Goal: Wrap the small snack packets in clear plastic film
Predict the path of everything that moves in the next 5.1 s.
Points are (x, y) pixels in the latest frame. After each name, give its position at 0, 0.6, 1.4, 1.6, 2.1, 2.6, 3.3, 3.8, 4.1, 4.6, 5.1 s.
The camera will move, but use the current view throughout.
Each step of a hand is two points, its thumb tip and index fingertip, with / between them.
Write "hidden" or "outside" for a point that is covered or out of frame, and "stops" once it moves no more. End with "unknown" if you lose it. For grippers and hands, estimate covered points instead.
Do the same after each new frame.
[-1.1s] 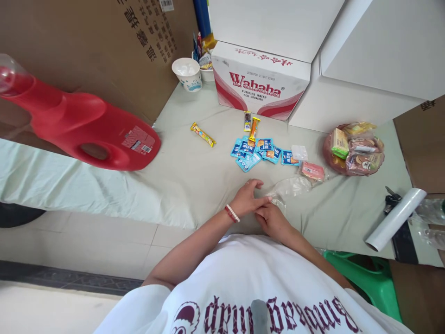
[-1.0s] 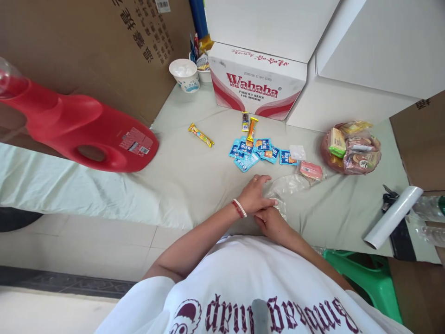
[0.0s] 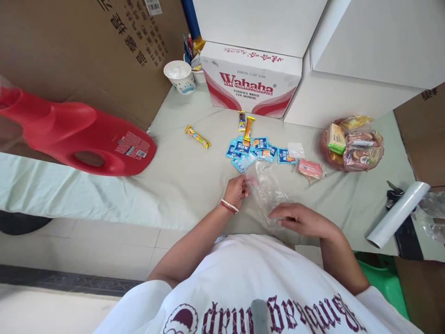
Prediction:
clear plastic film sheet: (268, 193) (262, 198) (245, 187) (246, 184) (243, 197) stops
pink snack packet: (310, 168) (310, 168) (310, 168) (310, 168) (309, 168) (310, 167) (258, 183) (237, 197) (239, 198) (240, 191) (242, 186)
left hand: (246, 173)/(253, 179) (251, 180)/(252, 185) (207, 172)/(202, 168) (229, 192)/(229, 180) (219, 209)/(225, 193) (224, 211)/(228, 195) (231, 217)/(225, 191) (227, 219)/(220, 192) stops
right hand: (277, 221)/(266, 219) (251, 175)/(252, 177) (276, 166)/(281, 161) (261, 186)/(271, 170) (310, 178)/(311, 162) (304, 169)/(312, 167) (261, 193)/(257, 172) (242, 208)/(233, 190) (245, 205)/(232, 192) (245, 198)/(235, 185) (243, 197)/(235, 180)

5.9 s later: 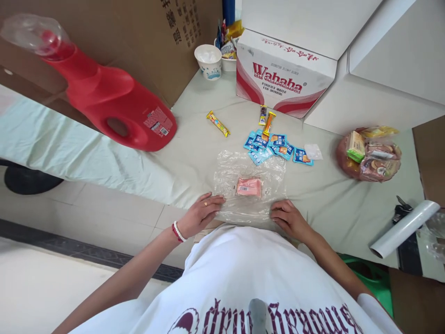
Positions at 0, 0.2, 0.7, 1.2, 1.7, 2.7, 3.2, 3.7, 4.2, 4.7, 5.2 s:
clear plastic film sheet: (250, 188) (249, 181) (250, 176) (249, 174) (247, 174) (248, 184) (257, 184) (258, 184) (246, 179) (244, 181) (276, 190)
pink snack packet: (249, 187) (249, 187) (249, 187) (245, 184) (251, 185) (244, 185) (247, 183) (248, 182) (244, 178) (243, 180) (277, 190)
left hand: (216, 212)/(222, 213) (216, 197)/(219, 199) (225, 177)/(220, 183) (207, 178)/(207, 171) (243, 189)/(250, 183) (204, 179)/(209, 175) (237, 184)/(237, 188) (248, 194)/(254, 181) (249, 192)/(254, 186) (243, 183)/(241, 183) (271, 214)/(284, 200)
right hand: (274, 218)/(271, 219) (280, 204)/(276, 206) (280, 177)/(278, 176) (249, 187)/(241, 184) (253, 159)/(248, 153) (254, 195)/(239, 191) (249, 195)/(238, 193) (275, 183)/(277, 176) (252, 173)/(251, 175) (249, 182)/(244, 179) (285, 197)/(282, 190)

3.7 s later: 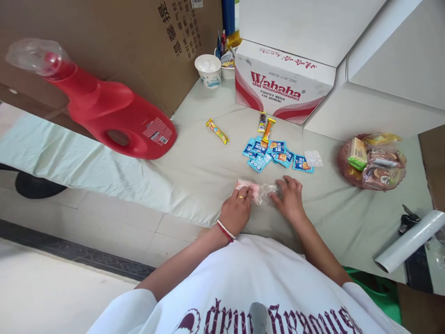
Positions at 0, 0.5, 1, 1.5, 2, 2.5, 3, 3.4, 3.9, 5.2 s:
clear plastic film sheet: (257, 192) (244, 187) (242, 189) (278, 199) (336, 185) (383, 161) (381, 161) (367, 155) (384, 162) (384, 162)
pink snack packet: (248, 189) (243, 186) (243, 188) (276, 199) (334, 186) (382, 161) (380, 162) (367, 155) (384, 162) (384, 162)
clear plastic film sheet: (314, 159) (314, 159) (314, 159) (314, 159) (314, 159) (314, 159) (314, 159) (314, 159) (314, 158) (274, 189)
left hand: (247, 202)/(253, 189) (249, 201)/(253, 194) (242, 192)/(241, 191) (269, 225)/(283, 210) (261, 206)/(261, 194) (224, 202)/(224, 198) (223, 206)/(226, 204) (226, 205)/(228, 204) (226, 207)/(230, 206) (272, 189)/(264, 191)
right hand: (275, 192)/(277, 184) (251, 182)/(250, 183) (248, 191)/(243, 187) (284, 208)/(282, 199) (348, 191)/(345, 183) (403, 161)/(404, 163) (365, 166)/(376, 142) (358, 161)/(367, 142) (327, 163)/(320, 160) (284, 205)/(281, 200)

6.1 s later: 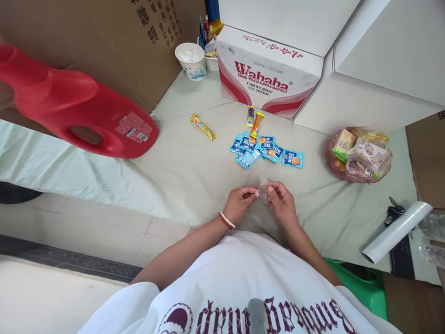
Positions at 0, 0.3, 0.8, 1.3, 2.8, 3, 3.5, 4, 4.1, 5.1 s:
clear plastic film sheet: (263, 190) (263, 192) (264, 195) (262, 182) (267, 188) (263, 194) (251, 195) (257, 201) (258, 200) (250, 198)
left hand: (263, 195)/(262, 194) (259, 197)/(263, 197) (260, 203)/(265, 199) (243, 182)/(240, 186) (261, 199)/(254, 200) (258, 203)/(251, 204) (237, 204)/(233, 196) (246, 187)/(242, 182) (255, 190)/(251, 187) (220, 178)/(214, 182)
right hand: (267, 188)/(265, 189) (264, 189)/(264, 193) (266, 191)/(265, 195) (288, 191)/(287, 195) (284, 213)/(280, 213) (287, 208)/(282, 203) (264, 197)/(264, 200) (273, 204)/(270, 206) (273, 205)/(270, 206) (287, 178)/(287, 185)

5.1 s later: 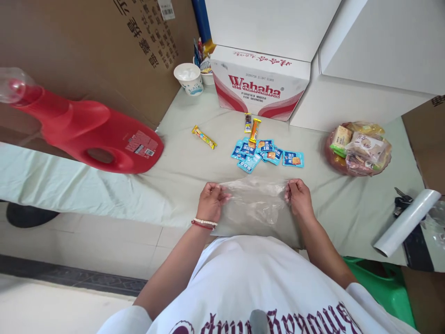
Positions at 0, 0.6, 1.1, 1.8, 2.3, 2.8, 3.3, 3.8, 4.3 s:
clear plastic film sheet: (254, 200) (252, 200) (263, 193) (263, 192) (264, 197) (261, 205) (252, 211) (256, 212) (249, 210)
bunch of blue snack packets: (270, 150) (270, 150) (270, 150) (273, 147) (280, 159) (278, 164) (276, 171) (306, 226) (251, 196)
left hand: (224, 183)/(218, 188) (226, 195)/(229, 191) (224, 193)/(219, 174) (246, 223)/(249, 196) (243, 230)/(249, 198) (239, 235)/(248, 204) (222, 227)/(231, 214) (239, 221)/(239, 196) (241, 223)/(238, 193)
right hand: (289, 178)/(290, 184) (266, 193)/(264, 184) (299, 158)/(300, 161) (276, 150)/(276, 137) (282, 168)/(280, 155) unknown

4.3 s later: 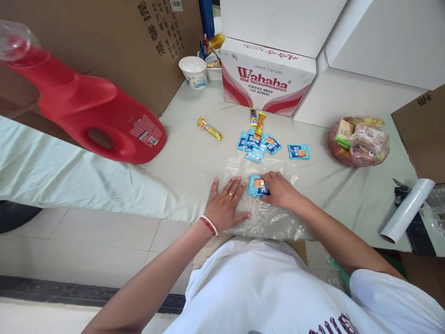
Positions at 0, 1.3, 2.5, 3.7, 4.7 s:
clear plastic film sheet: (263, 197) (263, 197) (263, 197) (265, 182) (268, 184)
single blue snack packet: (271, 144) (271, 144) (267, 173) (262, 181) (258, 180)
left hand: (250, 214)/(246, 184) (249, 212)/(245, 183) (229, 232)/(241, 216) (237, 177)/(228, 160) (267, 193)/(270, 189)
right hand: (265, 196)/(262, 183) (263, 200)/(261, 181) (272, 165)/(268, 168) (267, 164)/(265, 154) (286, 191)/(285, 182)

